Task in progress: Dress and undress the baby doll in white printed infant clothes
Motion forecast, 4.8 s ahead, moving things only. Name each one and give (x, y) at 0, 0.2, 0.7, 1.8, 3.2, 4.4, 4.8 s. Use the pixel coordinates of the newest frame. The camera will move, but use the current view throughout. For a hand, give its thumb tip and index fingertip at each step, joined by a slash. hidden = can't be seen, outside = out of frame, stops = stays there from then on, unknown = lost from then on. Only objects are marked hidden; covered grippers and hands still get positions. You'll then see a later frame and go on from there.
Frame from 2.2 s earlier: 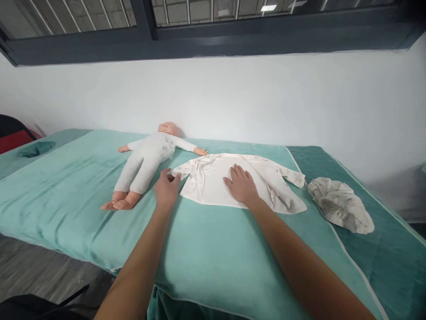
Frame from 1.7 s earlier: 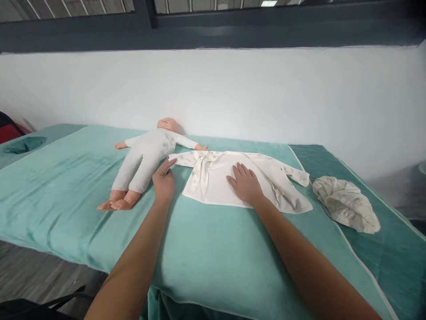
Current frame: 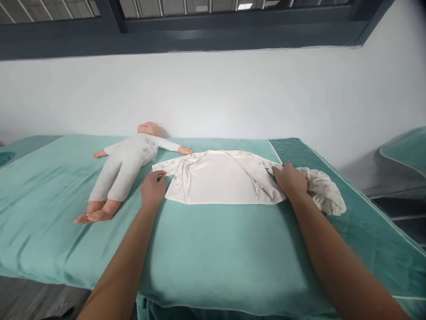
left hand: (163, 177)/(166, 174) (163, 177)/(166, 174) (163, 178)/(166, 174) (178, 191)/(179, 191) (175, 190)/(175, 183) (192, 192)/(194, 190) (192, 192)/(195, 189)
right hand: (275, 169)/(283, 168) (287, 165)/(288, 155) (268, 169)/(264, 169) (200, 156)/(199, 152) (199, 162)/(196, 158) (205, 154)/(202, 150) (206, 165)/(208, 156)

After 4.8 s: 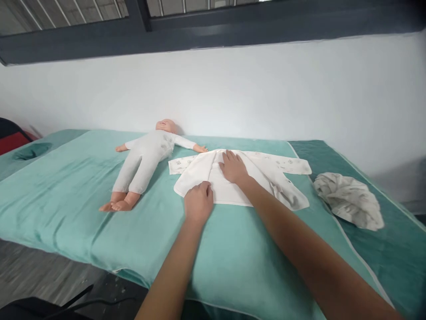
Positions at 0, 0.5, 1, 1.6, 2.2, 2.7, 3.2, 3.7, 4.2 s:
right hand: (221, 163)/(223, 154) (239, 181)/(237, 170) (255, 175)/(258, 166) (235, 187)/(233, 175) (216, 182)/(219, 168) (206, 176)/(210, 164) unknown

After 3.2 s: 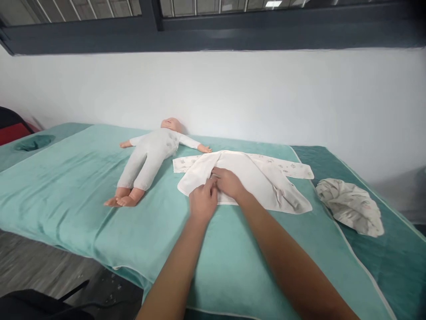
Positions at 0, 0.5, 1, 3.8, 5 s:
white printed infant shirt: (242, 180) (242, 180) (243, 180) (205, 179) (220, 183)
baby doll: (153, 151) (153, 151) (153, 151) (242, 179) (254, 182)
left hand: (211, 188)/(215, 182) (211, 188)/(215, 184) (208, 188)/(214, 183) (218, 166)/(223, 167) (199, 159)/(199, 157)

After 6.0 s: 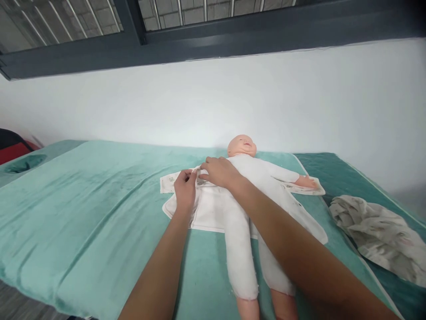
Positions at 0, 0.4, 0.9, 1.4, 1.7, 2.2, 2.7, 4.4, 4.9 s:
white printed infant shirt: (213, 204) (214, 202) (215, 204) (207, 206) (208, 188) (218, 197) (223, 200) (255, 202) (263, 200)
baby doll: (249, 200) (250, 200) (248, 197) (239, 197) (228, 199) (228, 201) (227, 202) (215, 202) (216, 201)
left hand: (196, 172)/(196, 176) (188, 176)/(184, 173) (199, 174)/(199, 174) (204, 169)/(205, 173) (209, 154)/(209, 159) (236, 174)/(235, 176) (221, 181)/(228, 177) (249, 169)/(254, 168) (255, 175)/(255, 168)
right hand: (200, 175)/(203, 172) (232, 170)/(227, 168) (272, 171)/(268, 172) (259, 175)/(261, 165) (249, 184)/(249, 169) (250, 185)/(248, 171) (249, 185)/(247, 170) (297, 168)/(301, 178) (292, 158)/(279, 166)

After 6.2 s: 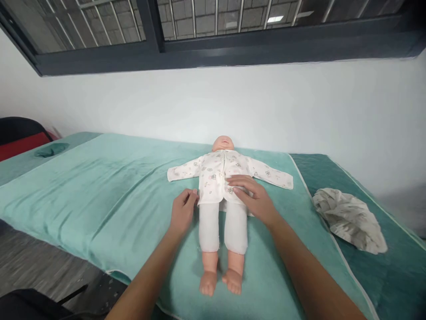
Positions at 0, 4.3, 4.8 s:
white printed infant shirt: (225, 176) (234, 179) (232, 179)
left hand: (196, 191)/(197, 201) (182, 184)/(172, 172) (181, 183)/(172, 171)

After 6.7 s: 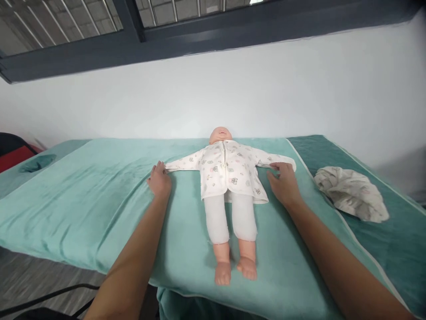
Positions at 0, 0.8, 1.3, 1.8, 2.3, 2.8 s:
left hand: (163, 172)/(165, 163) (207, 198)/(204, 178) (207, 196)/(207, 185) (182, 181)/(186, 187) (176, 189)/(171, 188) (195, 188)/(197, 184)
right hand: (267, 173)/(268, 167) (252, 193)/(247, 187) (264, 178)/(260, 192) (280, 174)/(279, 184) (312, 183)/(309, 193) (265, 184)/(262, 186)

